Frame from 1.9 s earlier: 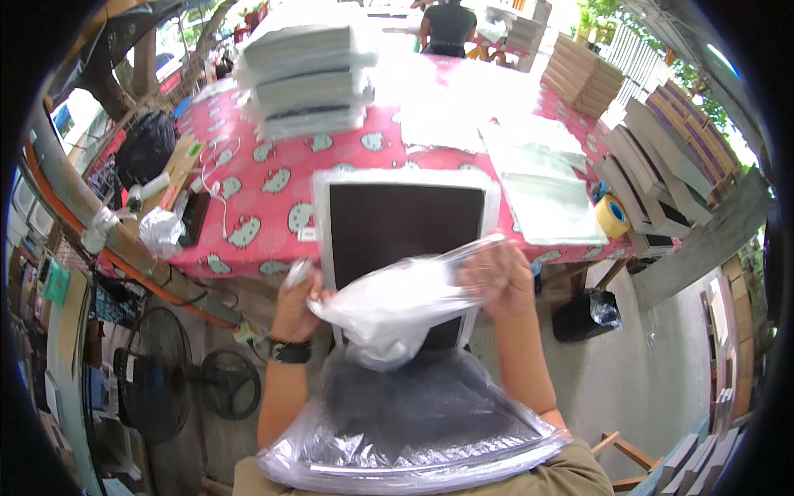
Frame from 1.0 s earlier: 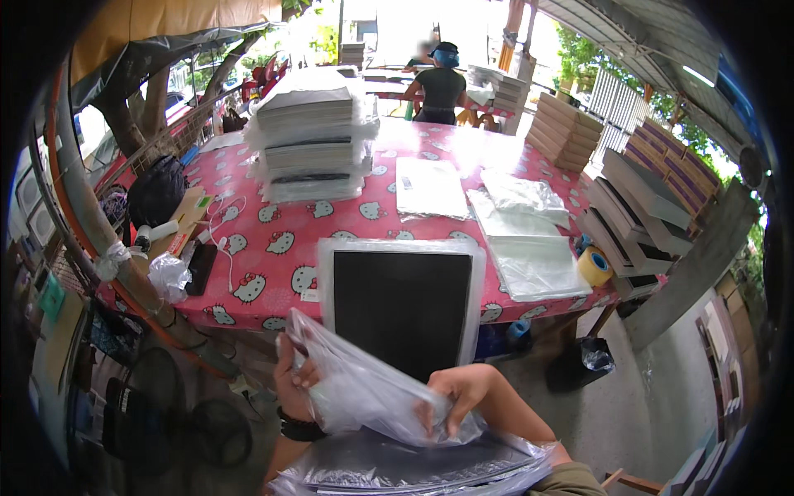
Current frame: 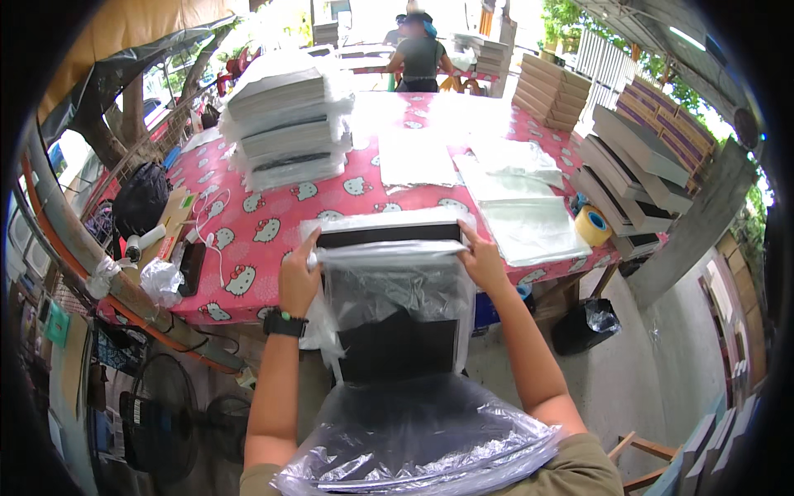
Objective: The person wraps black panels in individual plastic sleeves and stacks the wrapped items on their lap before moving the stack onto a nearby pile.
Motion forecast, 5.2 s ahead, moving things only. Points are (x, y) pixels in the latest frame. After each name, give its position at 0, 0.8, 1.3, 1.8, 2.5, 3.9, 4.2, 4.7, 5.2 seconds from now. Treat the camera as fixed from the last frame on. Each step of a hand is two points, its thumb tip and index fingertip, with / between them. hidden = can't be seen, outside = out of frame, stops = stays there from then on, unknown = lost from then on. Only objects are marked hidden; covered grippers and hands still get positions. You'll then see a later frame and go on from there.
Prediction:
bunch of clear plastic sleeves: (316, 316) (316, 378) (305, 362) (272, 362) (382, 312) (366, 321) (375, 322) (373, 337) (368, 339)
clear plastic sleeve: (395, 285) (392, 305) (408, 404) (410, 411) (408, 436) stops
left hand: (319, 262)/(318, 227) (312, 349)/(316, 343) (339, 388)/(329, 378) (224, 328)/(206, 315) (402, 318)/(400, 294) (388, 309)/(397, 311) (395, 312)/(401, 316) (400, 328)/(404, 321) (377, 314)/(395, 311)
right hand: (462, 249)/(462, 220) (475, 331)/(471, 329) (470, 359)/(472, 355) (442, 388)/(430, 391) (405, 314)/(403, 315) (414, 300)/(417, 310) (419, 305)/(426, 318) (426, 295)/(423, 305) (419, 298)/(419, 311)

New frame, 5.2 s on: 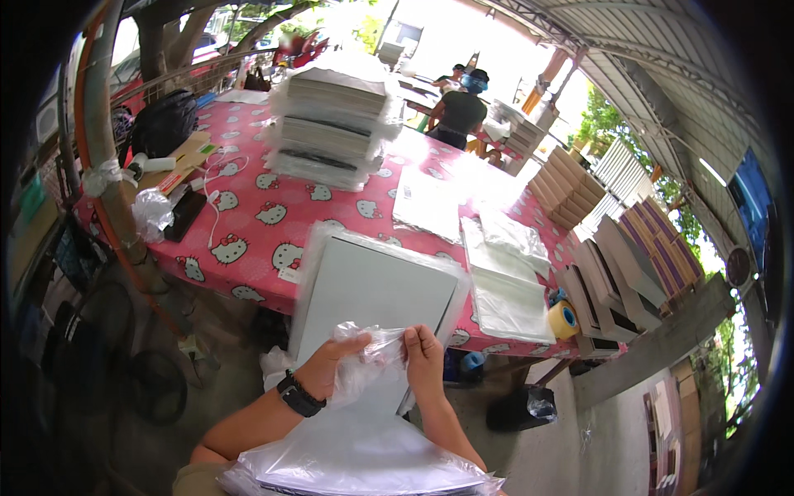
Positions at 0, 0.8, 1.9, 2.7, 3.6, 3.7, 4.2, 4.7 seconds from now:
large album with black and white pages: (362, 397) (362, 397) (381, 345) (376, 382) (355, 400) (357, 401) (363, 397) (361, 395)
bunch of clear plastic sleeves: (347, 353) (275, 341) (315, 253) (269, 363) (255, 357) stops
clear plastic sleeve: (385, 351) (587, 383) (434, 301) (436, 344) (355, 432) (359, 437) (371, 441) (354, 447)
left hand: (366, 333)/(380, 335) (351, 386)/(351, 361) (317, 252)/(328, 228) (283, 333)/(285, 335) (291, 385)/(287, 375) (286, 381)/(277, 371) (290, 389)/(289, 392) (256, 355)/(248, 352)
right hand: (403, 332)/(398, 343) (377, 347)/(375, 347) (438, 293)/(447, 267) (440, 369)/(431, 362) (423, 410)/(417, 410) (412, 409)/(412, 408) (411, 414)/(407, 410) (425, 394)/(427, 389)

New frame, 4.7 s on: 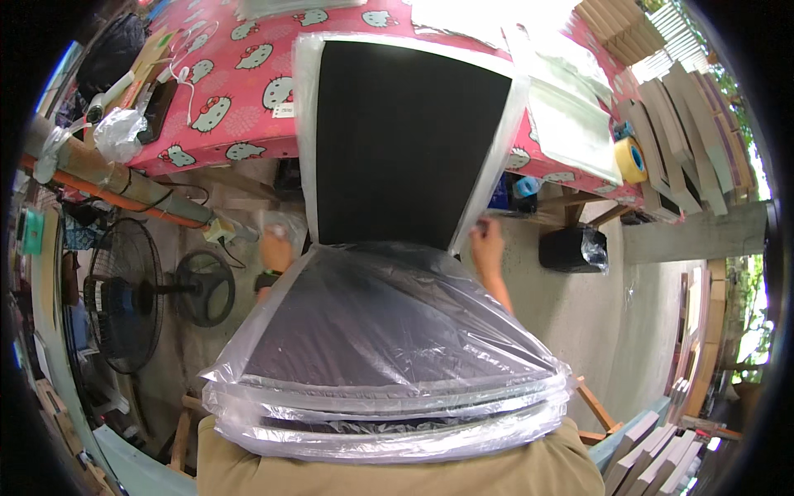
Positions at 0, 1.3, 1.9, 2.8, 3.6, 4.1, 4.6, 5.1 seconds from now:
bunch of clear plastic sleeves: (275, 227) (384, 172) (367, 197) (353, 200) (284, 196) (285, 227) (271, 217) (320, 173)
clear plastic sleeve: hidden hidden hidden (374, 186) (414, 212) (485, 255) (465, 243) (408, 69)
left hand: (277, 217)/(269, 217) (400, 160)/(403, 150) (398, 161)/(407, 167) (366, 166)/(381, 157) (361, 227)/(384, 216) (269, 232)/(305, 232) (269, 209)/(297, 205) (312, 73)/(315, 39)
right hand: (475, 229)/(477, 222) (422, 165)/(419, 163) (416, 174)/(417, 188) (448, 176)/(435, 184) (441, 235)/(440, 223) (565, 290)/(539, 277) (570, 255)/(547, 240) (502, 109)/(504, 78)

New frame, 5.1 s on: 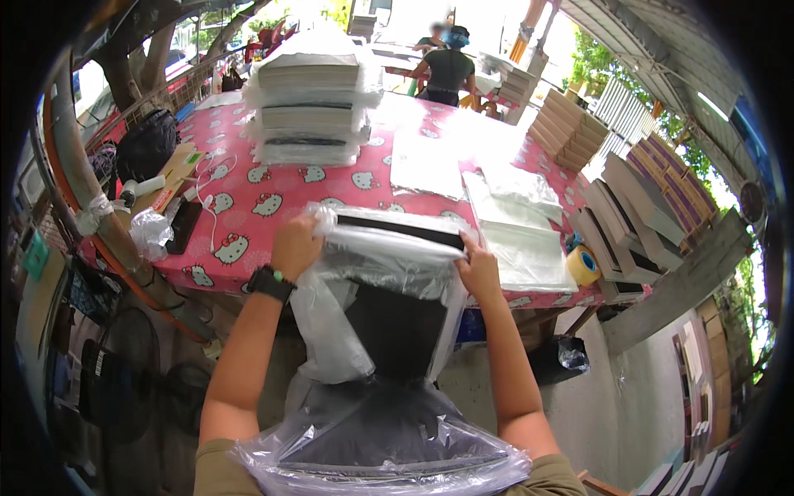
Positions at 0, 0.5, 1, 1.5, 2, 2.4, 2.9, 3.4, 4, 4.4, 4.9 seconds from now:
large album with black and white pages: (382, 366) (388, 372) (370, 380) (379, 374) stops
bunch of clear plastic sleeves: (325, 316) (289, 289) (287, 353) (265, 340) (340, 287) (364, 309) (366, 313) (371, 316) (362, 318) (345, 306) (197, 286)
clear plastic sleeve: (391, 267) (395, 339) (380, 408) (378, 441) stops
clear plastic sleeve: hidden hidden hidden hidden hidden hidden hidden hidden (393, 332) (398, 326) (469, 308)
left hand: (322, 235)/(325, 206) (300, 310)/(306, 306) (307, 372)/(301, 363) (245, 305)/(237, 295) (347, 255)/(372, 237) (368, 291)/(390, 279) (381, 306)/(382, 303) (387, 312)/(392, 304) (370, 306)/(382, 309) (353, 304)/(364, 299) (221, 294)/(224, 272)
right hand: (466, 260)/(466, 234) (491, 316)/(483, 310) (444, 376)/(444, 372) (457, 364)/(449, 355) (396, 354)/(392, 349) (405, 301)/(399, 301) (401, 311)/(399, 312) (405, 309)/(406, 315) (407, 308)/(407, 316) (444, 311)/(434, 314) (473, 302)/(460, 298)

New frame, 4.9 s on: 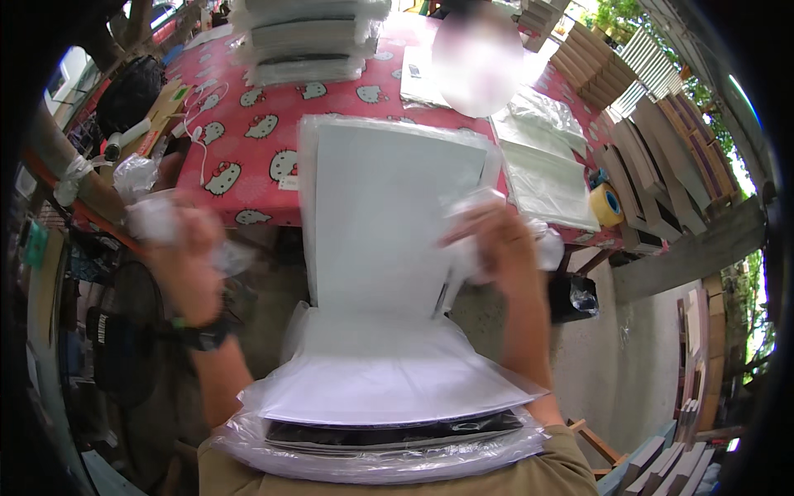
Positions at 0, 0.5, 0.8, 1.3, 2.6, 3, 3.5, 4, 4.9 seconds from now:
large album with black and white pages: (382, 310) (382, 310) (382, 310) (380, 295) (369, 294) (373, 308) (371, 304) (411, 305) (409, 284)
bunch of clear plastic sleeves: (167, 226) (253, 264) (218, 252) (297, 209) hidden (299, 289) (317, 276) (380, 232) hidden
clear plastic sleeve: (496, 236) (368, 291) (390, 287) (399, 179) (353, 356) (372, 370) (367, 367) (411, 370) (405, 331)
left hand: (194, 230)/(199, 204) (238, 246)/(268, 237) (221, 239)/(247, 233) (316, 142)/(314, 121) (304, 292)/(302, 293) (317, 311)/(311, 314) (308, 291)/(298, 285) (385, 218)/(401, 233) (263, 348)/(277, 338)
right hand: (502, 229)/(486, 223) (493, 379)/(474, 373) (496, 375)/(466, 366) (487, 167)/(489, 153) (441, 302)/(445, 297) (445, 308)/(448, 302) (447, 307)/(451, 298) (390, 289)/(378, 254) (592, 344)/(532, 251)

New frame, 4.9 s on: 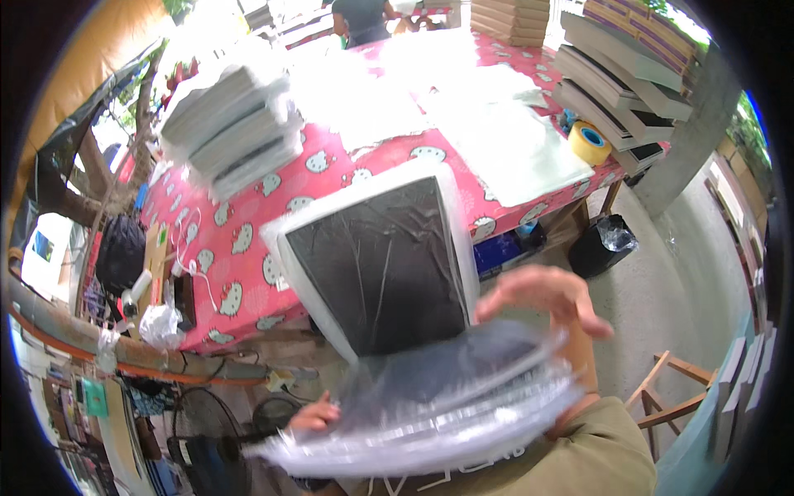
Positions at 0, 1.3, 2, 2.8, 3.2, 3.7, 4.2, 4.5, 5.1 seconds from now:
large album with black and white pages: (403, 341) (401, 347) (405, 367) (406, 368) (409, 364) (416, 358) (416, 363) (414, 358) (394, 349)
left hand: (313, 431)/(321, 420) (325, 397)/(322, 377) (337, 407)/(323, 371) (316, 365)/(303, 343) (298, 403)/(296, 371) (326, 352)/(329, 349) (365, 380)/(367, 374) (350, 388)/(348, 380) (316, 470)/(288, 406)
right hand: (597, 327)/(493, 270) (506, 288)/(505, 292) (489, 260)/(492, 274) (510, 271)/(510, 269) (501, 239)/(497, 255) (476, 298)/(477, 297) (478, 340)/(479, 336) (485, 340)/(485, 334) (532, 312)/(508, 303)

